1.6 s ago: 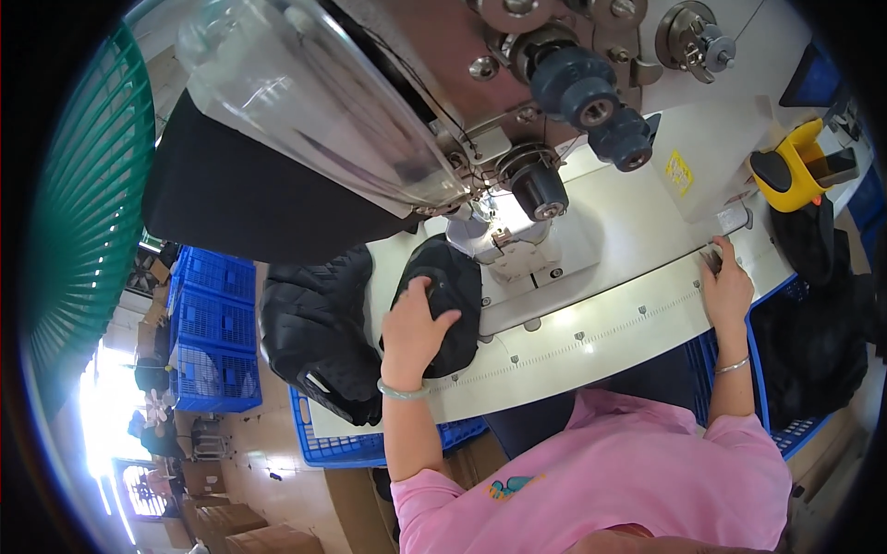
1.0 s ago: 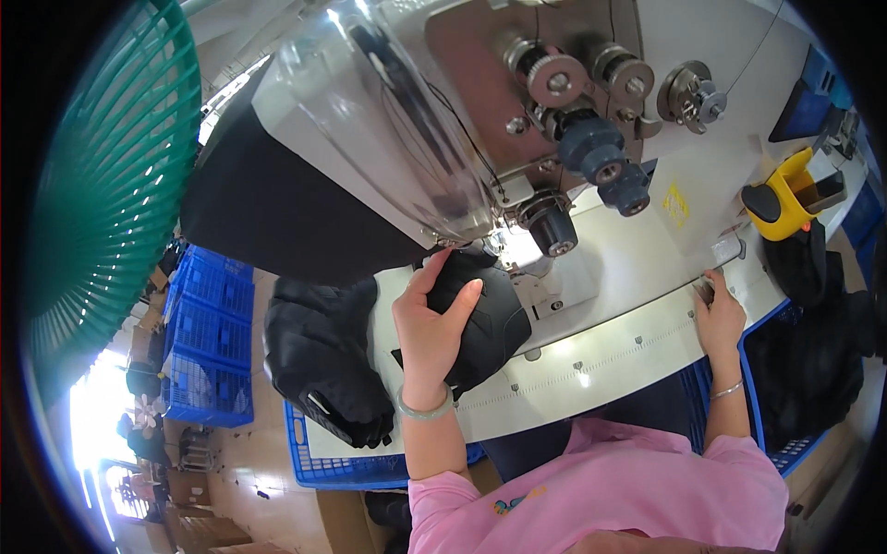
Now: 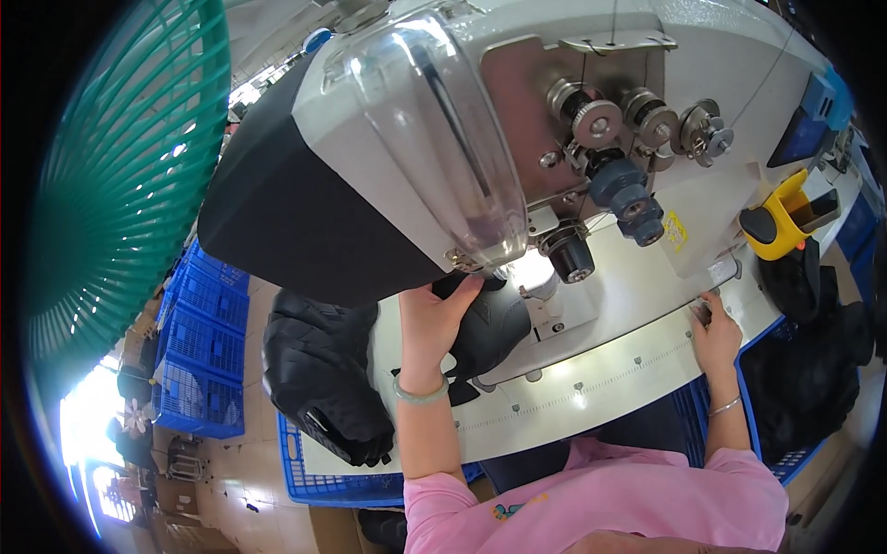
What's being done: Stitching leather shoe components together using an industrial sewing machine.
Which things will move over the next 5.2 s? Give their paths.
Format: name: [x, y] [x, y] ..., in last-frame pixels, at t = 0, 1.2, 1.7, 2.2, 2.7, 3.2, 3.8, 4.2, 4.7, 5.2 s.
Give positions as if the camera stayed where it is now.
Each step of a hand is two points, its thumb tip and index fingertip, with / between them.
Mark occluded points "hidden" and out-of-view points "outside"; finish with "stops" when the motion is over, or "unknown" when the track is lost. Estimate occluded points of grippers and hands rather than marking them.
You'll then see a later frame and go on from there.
black shoe upper: [485, 325] [484, 371] [476, 370] [506, 375] [613, 380] [611, 392] [604, 397] [630, 349] [566, 371] [568, 341]
curved black leather strip: [459, 392] [459, 392] [459, 392] [459, 392] [459, 392] [459, 392] [459, 392] [443, 392] [461, 425] [549, 410]
green thread snips: [701, 312] [525, 373] [566, 334] [644, 327] [644, 327] [644, 327] [644, 327] [644, 327] [644, 327] [607, 317]
left hand: [480, 278]/[468, 252] [485, 402]/[445, 356] [498, 400]/[453, 361] [566, 455]/[529, 372] [545, 375]/[534, 363] [548, 371]/[550, 362] [548, 374]/[543, 380] [441, 377]/[409, 367] [429, 389]/[441, 372] [518, 377]/[528, 360]
right hand: [699, 319]/[704, 298] [523, 389]/[529, 370] [564, 353]/[580, 341] [552, 401]/[535, 345] [617, 392]/[588, 366] [622, 406]/[582, 380] [621, 406]/[589, 383] [651, 337]/[636, 316] [623, 372]/[618, 334] [610, 320]/[611, 307]

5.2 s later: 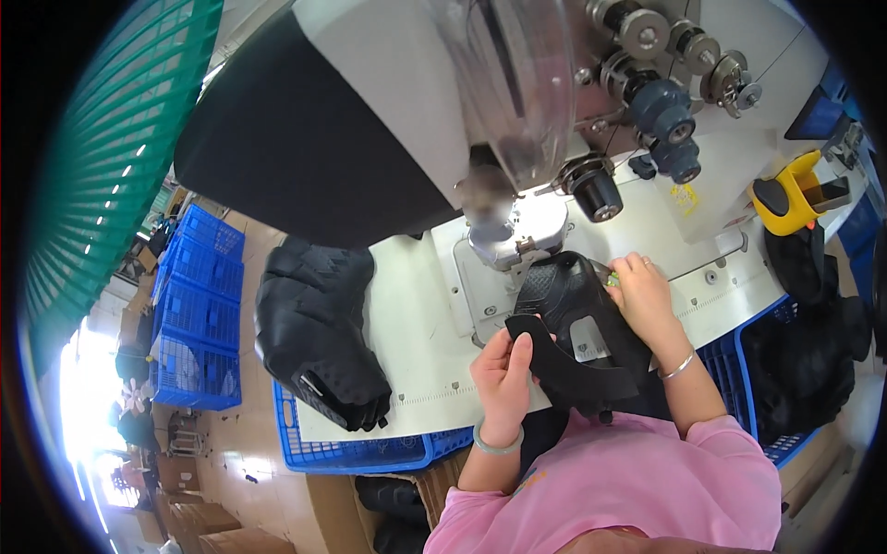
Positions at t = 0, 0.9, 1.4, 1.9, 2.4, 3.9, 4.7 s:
curved black leather strip: [559, 371] [572, 358] [577, 365] [583, 374] [594, 385] [595, 393] [611, 391]
green thread snips: [613, 278] [595, 352] [598, 354] [607, 363] [617, 330] [644, 319] [627, 342]
left hand: [522, 336]/[532, 319] [536, 334]/[543, 336] [539, 341]/[543, 330] [536, 347]/[543, 333] [553, 352]/[556, 337] [554, 362]/[560, 350] [556, 356]/[561, 348]
right hand: [615, 282]/[616, 269] [579, 324]/[582, 343] [582, 329]/[583, 346] [592, 334]/[595, 351] [576, 350]/[576, 324] [601, 317]/[606, 308] [587, 353]/[597, 329]

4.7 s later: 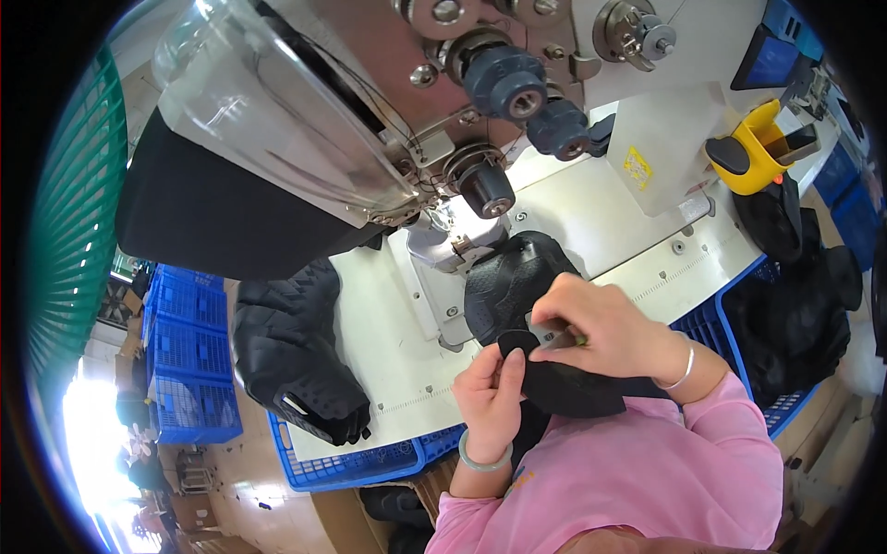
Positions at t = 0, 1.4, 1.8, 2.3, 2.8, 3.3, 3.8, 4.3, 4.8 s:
black shoe upper: [521, 291] [521, 291] [521, 291] [521, 291] [541, 307] [482, 289] [477, 270] [483, 271] [497, 256]
curved black leather strip: [554, 386] [528, 416] [534, 398] [510, 389] [412, 405] [448, 378] [414, 341] [350, 324] [455, 284]
green thread snips: [571, 332] [606, 260] [578, 307] [609, 235] [609, 235] [609, 235] [609, 235] [609, 235] hidden
left hand: [515, 351]/[521, 342] [513, 357]/[527, 363] [514, 348]/[518, 348] [482, 342]/[488, 340] [403, 372]/[431, 383] [466, 353]/[424, 354] [440, 304]/[415, 312] [370, 319]/[349, 310] [469, 299]/[477, 260]
right hand: [545, 344]/[552, 319] [568, 265]/[576, 259] [559, 311]/[559, 292] [571, 298]/[585, 231] [578, 305]/[554, 297] [525, 281]/[498, 278] [511, 281]/[490, 274] [522, 274]/[497, 267] [537, 275]/[496, 267]

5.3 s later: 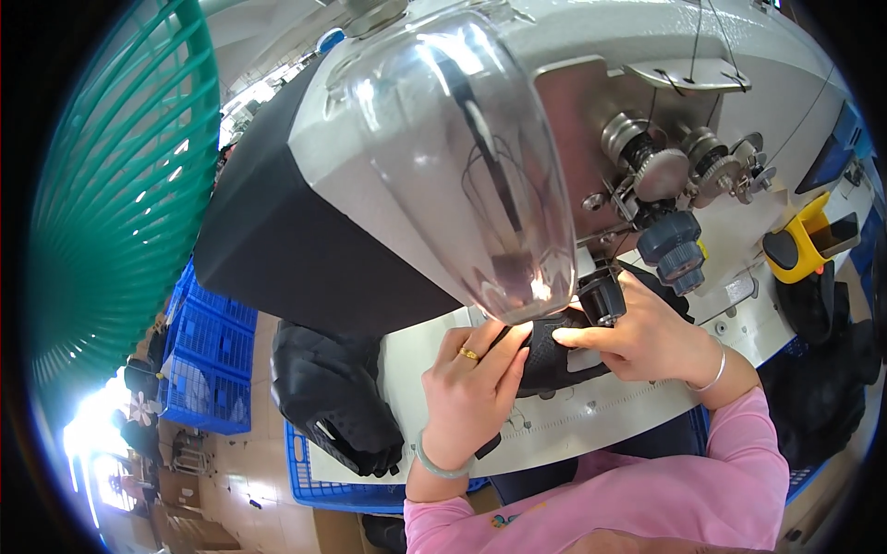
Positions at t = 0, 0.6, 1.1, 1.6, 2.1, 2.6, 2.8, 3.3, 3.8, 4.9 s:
black shoe upper: [568, 343] [564, 348] [563, 346] [561, 344] [561, 341] [557, 337] [556, 336] [555, 339] [555, 338] [618, 288]
curved black leather strip: [499, 374] [497, 434] [500, 433] [500, 437] [499, 435] [503, 424] [504, 424] [499, 428] [501, 429] [503, 421]
left hand: [518, 354]/[520, 327] [519, 344]/[521, 324] [521, 342]/[522, 326] [514, 350]/[523, 319] [512, 348]/[518, 321] [512, 344]/[517, 315] [513, 346]/[518, 315] [511, 345]/[515, 314] [512, 345]/[517, 316] [500, 339]/[509, 315]
right hand: [607, 339]/[562, 339] [611, 335]/[569, 329] [611, 328]/[571, 324] [614, 325]/[564, 325] [610, 330]/[564, 325] [609, 320]/[558, 316] [606, 318]/[567, 315] [600, 324]/[565, 319] [595, 326]/[568, 320] [790, 209]/[821, 165]

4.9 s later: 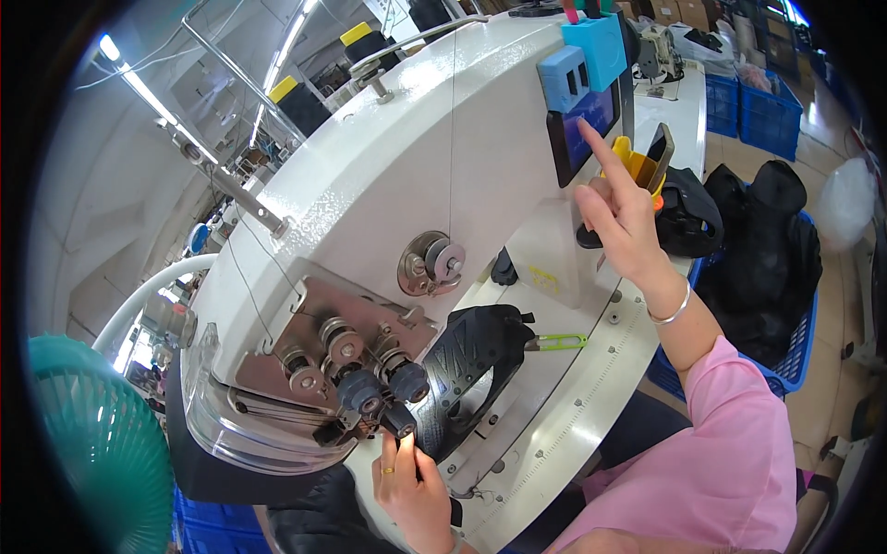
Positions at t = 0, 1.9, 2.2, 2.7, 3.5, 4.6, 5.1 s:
black shoe upper: [468, 371] [465, 372] [453, 409] [457, 413] [471, 439] [474, 435] [480, 421]
curved black leather strip: [455, 510] [454, 509] [458, 509] [460, 509] [440, 497] [446, 481] [452, 471]
left hand: [414, 454]/[408, 434] [418, 453]/[410, 430] [424, 450]/[413, 430] [427, 451]/[413, 428] [420, 447]/[412, 431] [435, 454]/[414, 431] [419, 477]/[424, 440]
right hand: [578, 195]/[586, 128] [541, 326]/[529, 301] [497, 453]/[483, 435] [489, 448]/[441, 425] [468, 428]/[442, 424] [457, 421]/[439, 418] [467, 409]/[434, 413]

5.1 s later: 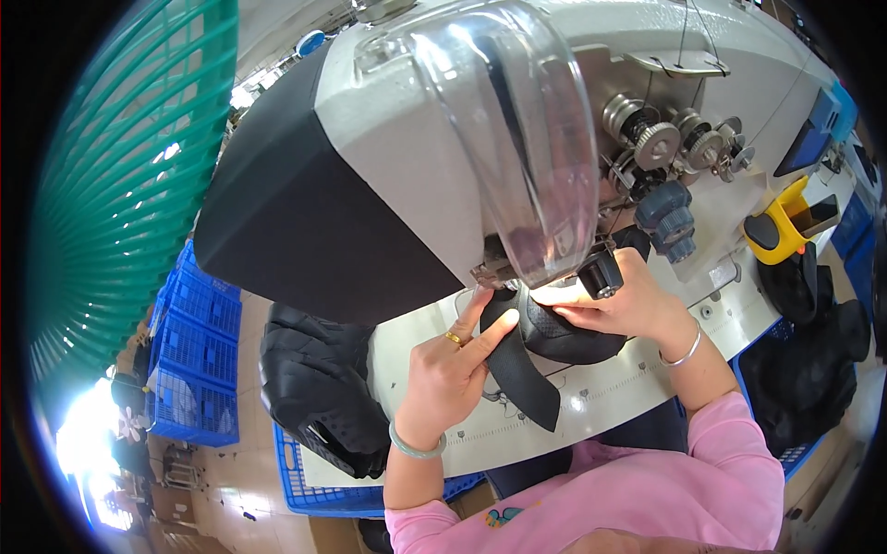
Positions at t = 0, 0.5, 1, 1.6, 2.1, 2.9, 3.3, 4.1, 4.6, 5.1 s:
black shoe upper: [575, 330] [573, 314] [574, 319] [566, 313] [561, 307] [559, 317] [564, 303] [546, 319] [556, 304] [557, 302]
curved black leather strip: [516, 367] [544, 362] [552, 352] [558, 353] [562, 343] [533, 293] [559, 323] [497, 298] [544, 325] [542, 327]
left hand: [473, 357]/[510, 319] [489, 352]/[519, 313] [500, 341]/[515, 306] [501, 347]/[519, 315] [504, 340]/[521, 308] [502, 318]/[502, 299] [509, 332]/[519, 307] [499, 313]/[498, 298] [505, 336]/[515, 308] [500, 335]/[515, 301]
right hand: [564, 311]/[539, 297] [569, 310]/[569, 285] [569, 318]/[548, 316] [579, 341]/[551, 325] [566, 328]/[553, 316] [562, 312]/[541, 307] [558, 317]/[544, 303] [572, 322]/[546, 308] [564, 321]/[537, 310] [557, 324]/[538, 306]

